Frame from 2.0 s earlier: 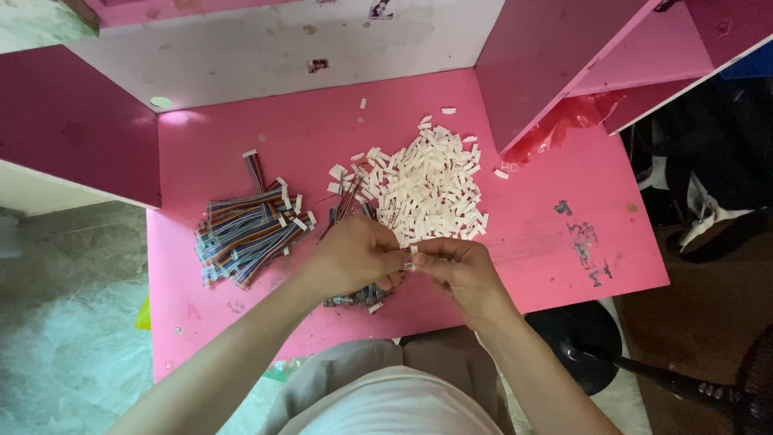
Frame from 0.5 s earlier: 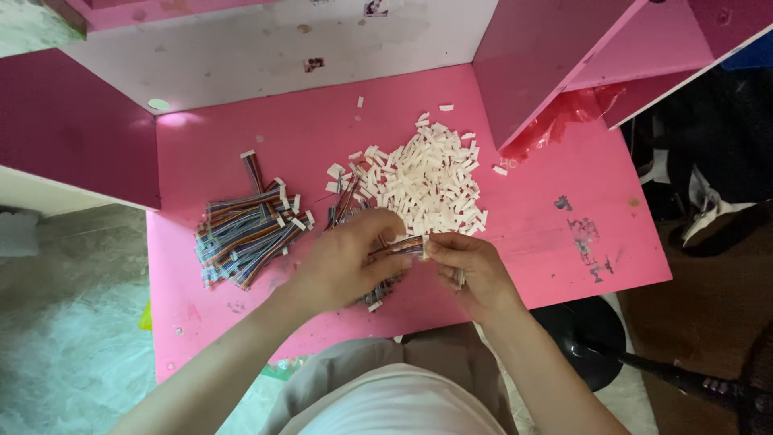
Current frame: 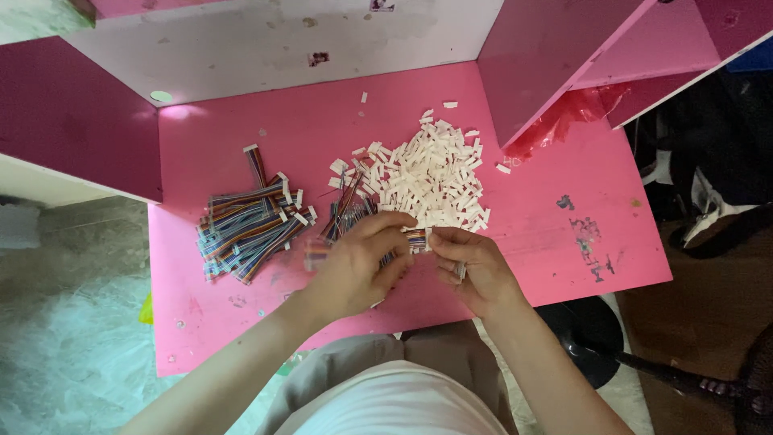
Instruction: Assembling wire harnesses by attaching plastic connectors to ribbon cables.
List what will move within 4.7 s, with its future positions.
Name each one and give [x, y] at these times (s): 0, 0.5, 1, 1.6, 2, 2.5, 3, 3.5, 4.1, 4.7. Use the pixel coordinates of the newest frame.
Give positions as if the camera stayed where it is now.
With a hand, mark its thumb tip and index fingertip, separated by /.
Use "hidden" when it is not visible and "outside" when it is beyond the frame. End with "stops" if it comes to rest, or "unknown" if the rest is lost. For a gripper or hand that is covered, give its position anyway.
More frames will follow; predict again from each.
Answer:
rainbow ribbon cable: [368, 248] [363, 253] [364, 258] [356, 260] [355, 262] [352, 258] [353, 261] [249, 210] stops
white plastic connector: [428, 239] [420, 242] [420, 245] [413, 247] [410, 249] [411, 250] [406, 249] [272, 181] stops
left hand: [408, 260]/[404, 261] [401, 262]/[397, 266] [405, 259]/[393, 257] [397, 255]/[394, 261] [396, 261]/[390, 263] [392, 261]/[392, 259] [394, 257]/[396, 257] [346, 244]/[348, 226] [400, 244]/[399, 250] [412, 224]/[419, 226]
right hand: [431, 238]/[430, 235] [424, 243]/[422, 235] [425, 248]/[422, 238] [420, 247]/[417, 243] [416, 250]/[413, 244] [416, 252]/[414, 244] [409, 246]/[407, 243] [395, 278]/[406, 273] [434, 235]/[423, 269] [413, 266]/[414, 276]

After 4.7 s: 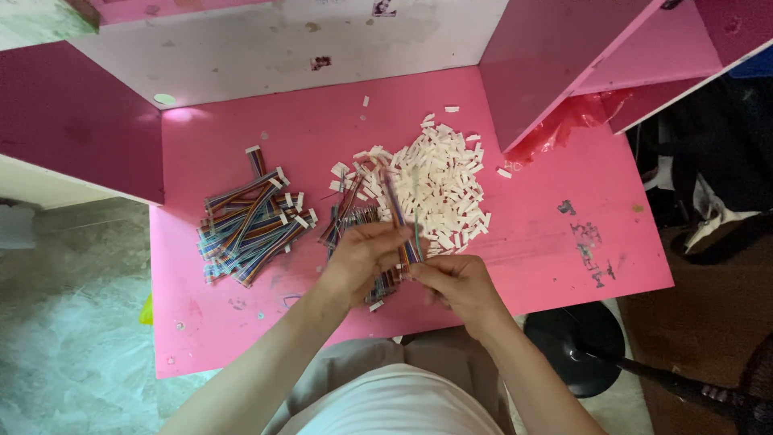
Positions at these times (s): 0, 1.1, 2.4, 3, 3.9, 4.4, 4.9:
rainbow ribbon cable: [400, 217] [397, 290] [387, 295] [386, 292] [365, 299] [359, 299] [356, 291]
left hand: [413, 227]/[421, 229] [430, 250]/[424, 260] [416, 254]/[411, 262] [419, 245]/[423, 253] [415, 281]/[420, 281] [413, 288]/[417, 289] [409, 286]/[412, 288]
right hand: [414, 269]/[414, 279] [436, 211]/[443, 256] [439, 222]/[450, 279] [424, 229]/[419, 235] [425, 265]/[417, 235] [435, 274]/[423, 260] [437, 276]/[422, 258]

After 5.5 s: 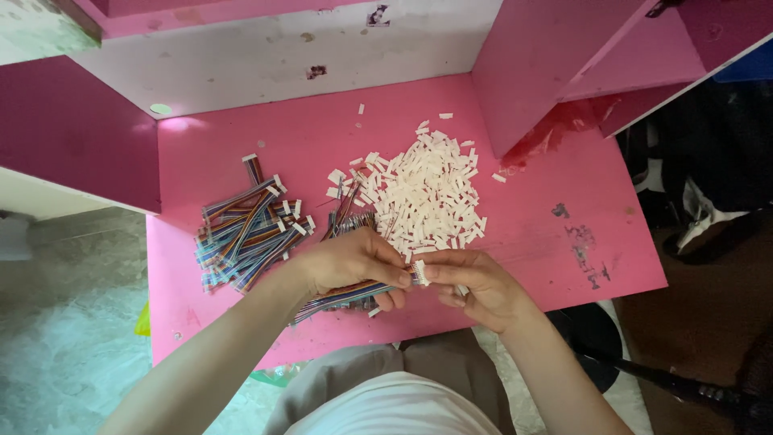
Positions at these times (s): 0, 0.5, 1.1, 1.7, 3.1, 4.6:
rainbow ribbon cable: [351, 294] [350, 294] [352, 289] [360, 263] [238, 190] [238, 190]
white plastic connector: [420, 273] [413, 271] [413, 267] [416, 247] [270, 166] [270, 166]
left hand: [406, 286]/[403, 287] [404, 285]/[401, 285] [398, 276]/[396, 290] [402, 259]/[400, 269] [380, 279]/[384, 268] [425, 243]/[425, 247]
right hand: [430, 273]/[418, 256] [416, 279]/[416, 264] [416, 277]/[412, 265] [415, 253]/[417, 240] [406, 243]/[405, 246] [442, 208]/[429, 232]

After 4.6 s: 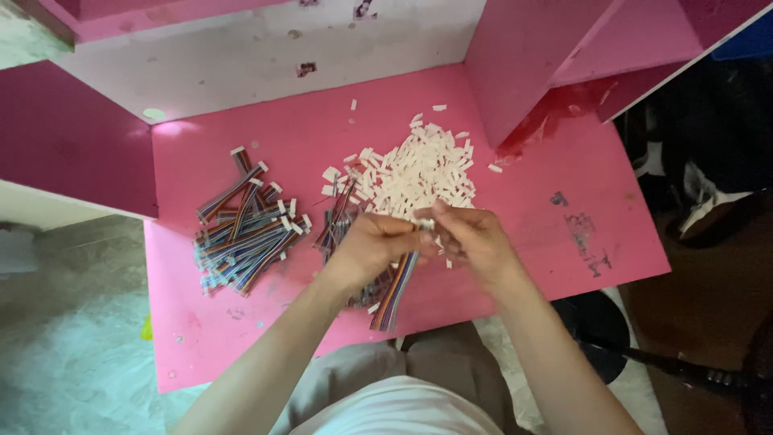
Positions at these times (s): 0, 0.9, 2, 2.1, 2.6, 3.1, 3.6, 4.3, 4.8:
rainbow ribbon cable: [397, 280] [389, 285] [387, 280] [378, 277] [367, 279] [364, 278] [352, 266] [353, 262] [349, 260]
white plastic connector: [425, 224] [416, 223] hidden hidden [414, 234] [422, 244] [416, 247] [416, 241] [415, 238]
left hand: [421, 240]/[422, 244] [423, 243]/[426, 248] [415, 235]/[418, 245] [407, 236]/[410, 244] [404, 247]/[407, 249] [410, 256]/[416, 254] [401, 257]/[402, 259] [400, 252]/[402, 254] [399, 251]/[398, 251]
right hand: [438, 204]/[426, 228] [423, 214]/[421, 226] [401, 215]/[405, 226] [407, 212]/[411, 223] [427, 242]/[417, 224] [420, 237]/[407, 223] [427, 248]/[411, 233] [428, 242]/[413, 223] [424, 239]/[413, 223]

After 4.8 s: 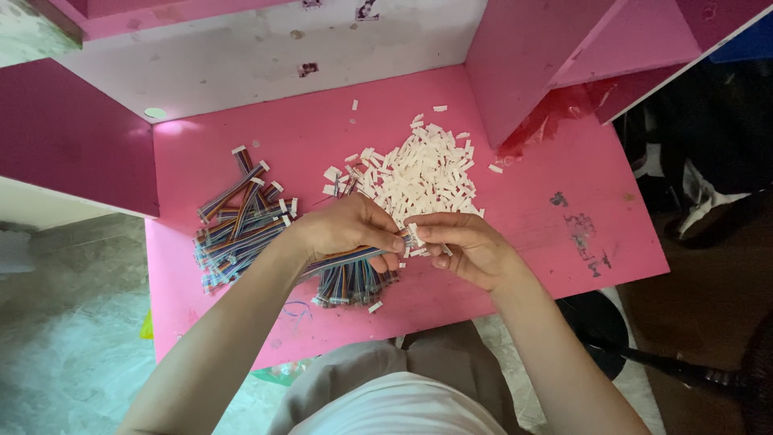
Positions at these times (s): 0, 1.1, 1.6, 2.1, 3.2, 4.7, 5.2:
rainbow ribbon cable: [350, 256] [355, 265] [353, 259] [357, 261] [316, 246] hidden hidden
white plastic connector: [415, 234] [413, 228] [412, 242] [416, 239] [367, 221] hidden hidden
left hand: [400, 247]/[399, 247] [406, 241]/[402, 245] [403, 252]/[401, 253] [406, 247]/[403, 256] [361, 224]/[366, 243] [415, 226]/[419, 234] [388, 184]/[400, 189]
right hand: [425, 235]/[414, 220] [415, 234]/[414, 218] [415, 248]/[411, 235] [417, 247]/[413, 234] [411, 221]/[408, 202] [417, 240]/[417, 244] [412, 255]/[420, 264]

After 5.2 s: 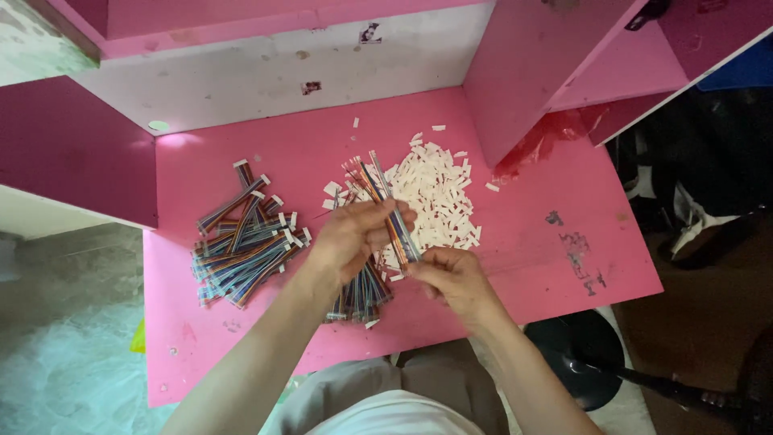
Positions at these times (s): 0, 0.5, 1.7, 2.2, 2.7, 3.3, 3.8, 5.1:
rainbow ribbon cable: [389, 213] [396, 206] [399, 195] [392, 225] [405, 279] [398, 289] [394, 292] [383, 293]
left hand: [388, 202]/[400, 206] [407, 223]/[418, 230] [420, 245]/[422, 249] [385, 193]/[397, 201] [425, 248]/[426, 248] [425, 254]/[428, 258] [426, 257]/[427, 262] [417, 257]/[417, 260]
right hand: [411, 271]/[419, 280] [414, 272]/[423, 278] [418, 261]/[422, 267] [411, 284]/[422, 290] [429, 208]/[437, 242] [433, 215]/[447, 247] [436, 216]/[446, 243] [425, 218]/[435, 251]

